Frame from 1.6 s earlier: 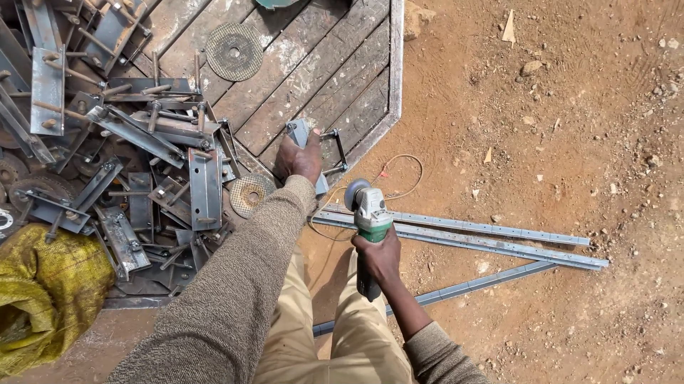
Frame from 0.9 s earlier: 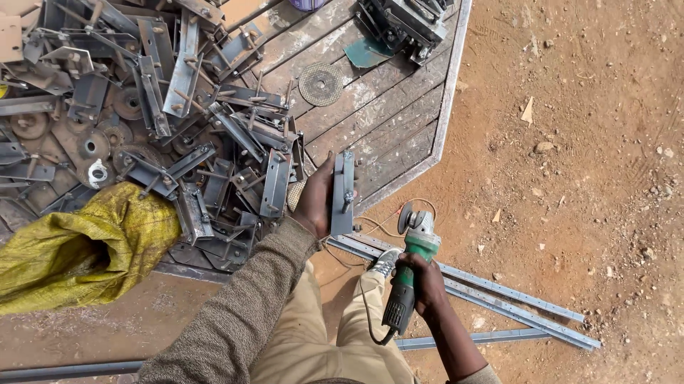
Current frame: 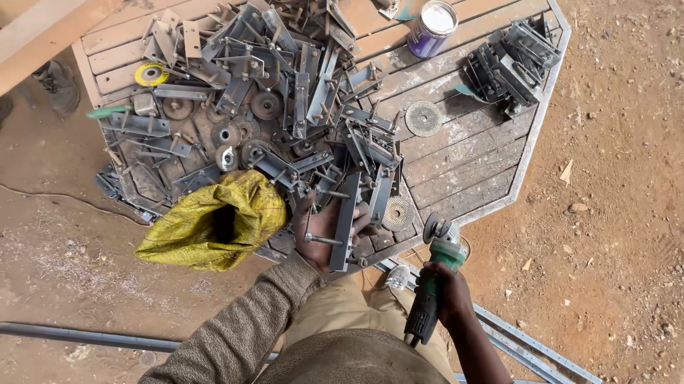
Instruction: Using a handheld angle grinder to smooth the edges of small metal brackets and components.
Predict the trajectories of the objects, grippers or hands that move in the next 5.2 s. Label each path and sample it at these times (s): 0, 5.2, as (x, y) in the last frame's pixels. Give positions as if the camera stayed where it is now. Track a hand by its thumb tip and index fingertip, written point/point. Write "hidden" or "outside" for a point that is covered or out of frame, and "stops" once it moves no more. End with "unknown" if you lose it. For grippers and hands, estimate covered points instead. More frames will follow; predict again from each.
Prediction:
green angle grinder: (438, 275) (443, 351)
grey metal bracket with bolts: (342, 221) (171, 144)
left hand: (313, 192)/(367, 178) (199, 156)/(198, 151)
right hand: (427, 267)/(426, 267) (447, 345)/(434, 327)

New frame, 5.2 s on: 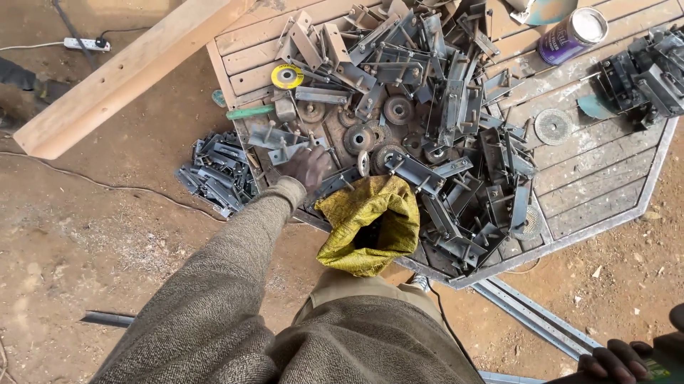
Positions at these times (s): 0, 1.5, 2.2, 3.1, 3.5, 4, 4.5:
green angle grinder: (657, 371) outside outside outside outside outside outside
grey metal bracket with bolts: (415, 174) (499, 198) (514, 254) (592, 314) outside outside outside
left hand: (324, 164)/(323, 159) (499, 168)/(493, 172) (515, 243)/(507, 242) (621, 303)/(578, 288) outside outside outside
right hand: (656, 365)/(646, 348) outside outside outside outside outside outside

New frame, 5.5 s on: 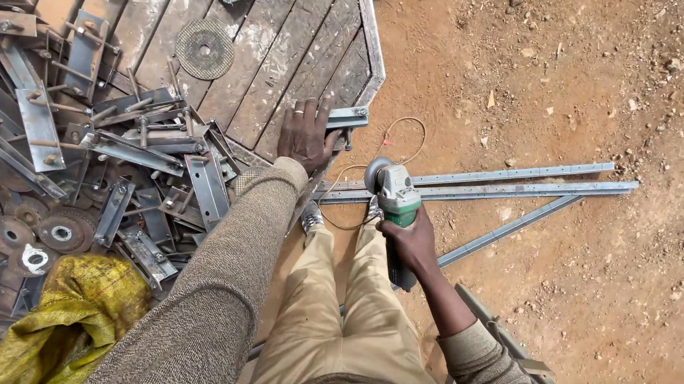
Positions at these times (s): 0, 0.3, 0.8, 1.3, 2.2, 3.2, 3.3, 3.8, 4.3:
green angle grinder: (398, 219) (388, 200) (380, 193) (378, 190) (380, 204) (379, 198) (374, 198) (375, 215) (369, 205)
right hand: (381, 225)/(400, 208) (372, 209)/(393, 196) (366, 202)/(387, 189) (363, 206)/(382, 188) (362, 212)/(383, 197) (360, 212)/(381, 196) (357, 208)/(377, 190) (357, 222)/(373, 211) (356, 209)/(367, 200)

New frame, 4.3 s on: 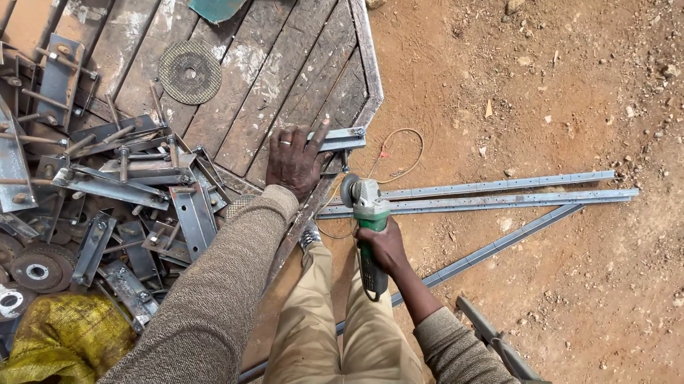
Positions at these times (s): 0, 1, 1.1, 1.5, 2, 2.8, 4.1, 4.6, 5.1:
green angle grinder: (371, 229) (409, 264) (407, 255) (389, 217) (381, 220) (391, 221) (385, 226) (365, 230) (361, 224)
grey metal bracket with bolts: (337, 141) (307, 150) (308, 151) (309, 151) (305, 151) (309, 146) (323, 150) stops
left hand: (331, 154)/(327, 121) (328, 155)/(305, 155) (329, 145)/(303, 153) (328, 131)/(299, 148) (316, 130)/(295, 145) (319, 139)/(299, 150) (334, 134)/(302, 103) (329, 131)/(303, 101) (328, 131)/(306, 102)
right hand: (357, 235)/(368, 223) (394, 269)/(407, 256) (392, 261)/(406, 248) (374, 226)/(391, 206) (369, 223)/(383, 208) (376, 226)/(391, 213) (370, 233)/(384, 220) (349, 231)/(363, 221) (342, 226)/(356, 220)

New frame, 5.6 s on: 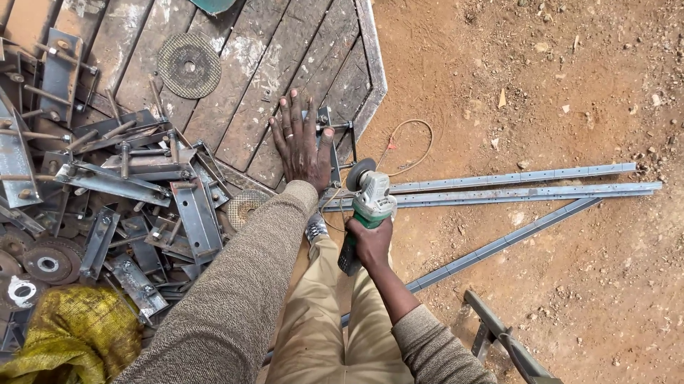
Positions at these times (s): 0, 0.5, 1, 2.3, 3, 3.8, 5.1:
green angle grinder: (367, 219) (393, 229) (405, 201) (411, 204) (412, 194) (411, 237) (444, 267)
grey metal bracket with bolts: (328, 146) (337, 152) (340, 147) (342, 147) (345, 145) (346, 152) (344, 132)
left hand: (331, 127)/(312, 97) (339, 129)/(341, 98) (352, 128)/(366, 101) (354, 128)/(368, 98) (354, 128)/(368, 96) (354, 129)/(366, 97) (359, 173)/(355, 138)
right hand: (347, 220)/(364, 211) (373, 230)/(388, 221) (389, 207)/(406, 192) (399, 210)/(409, 198) (403, 195)/(402, 186) (393, 241)/(408, 225) (427, 274)/(438, 260)

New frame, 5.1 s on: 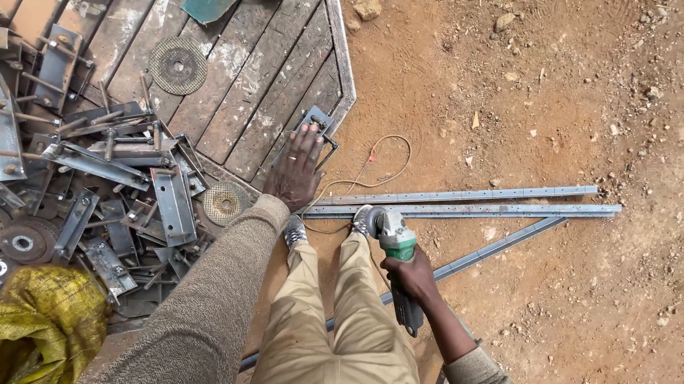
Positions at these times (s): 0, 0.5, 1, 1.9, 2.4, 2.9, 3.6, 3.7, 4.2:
green angle grinder: (400, 261) (398, 272) (405, 271) (391, 249) (381, 231) (361, 211) (357, 213) (357, 209) (350, 222)
grey metal bracket with bolts: (313, 133) (314, 135) (308, 149) (316, 140) (304, 141) stops
left hand: (326, 172)/(322, 138) (327, 173)/(311, 143) (299, 156)/(300, 138) (305, 150)/(307, 129) (298, 154)/(264, 118) (290, 157)/(277, 125) (291, 147)/(282, 126) stops
right hand: (384, 266)/(396, 255) (383, 277)/(397, 265) (388, 279)/(400, 266) (378, 253)/(390, 242) (365, 233)/(378, 222) (346, 212)/(363, 200) (341, 213)/(360, 203) (343, 215)/(358, 206) (337, 222)/(347, 213)

